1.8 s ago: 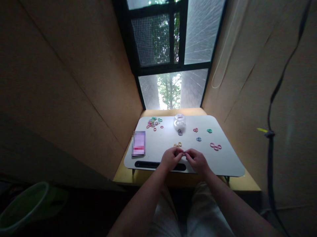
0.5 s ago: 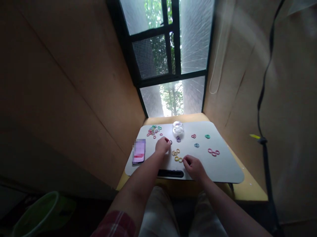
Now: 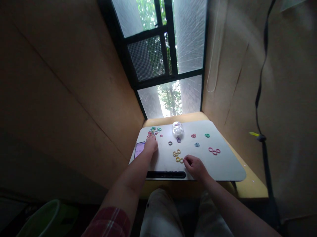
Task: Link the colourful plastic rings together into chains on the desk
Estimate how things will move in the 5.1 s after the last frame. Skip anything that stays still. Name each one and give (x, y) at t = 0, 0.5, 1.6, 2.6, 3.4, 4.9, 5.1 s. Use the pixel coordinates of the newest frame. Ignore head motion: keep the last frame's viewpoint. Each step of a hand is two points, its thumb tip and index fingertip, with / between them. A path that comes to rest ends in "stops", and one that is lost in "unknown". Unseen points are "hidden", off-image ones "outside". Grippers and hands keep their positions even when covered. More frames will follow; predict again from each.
red-pink plastic ring: hidden (163, 145) (183, 162) stops
left hand: (156, 141)/(157, 139) (163, 145)/(164, 146) (181, 163)/(182, 164) stops

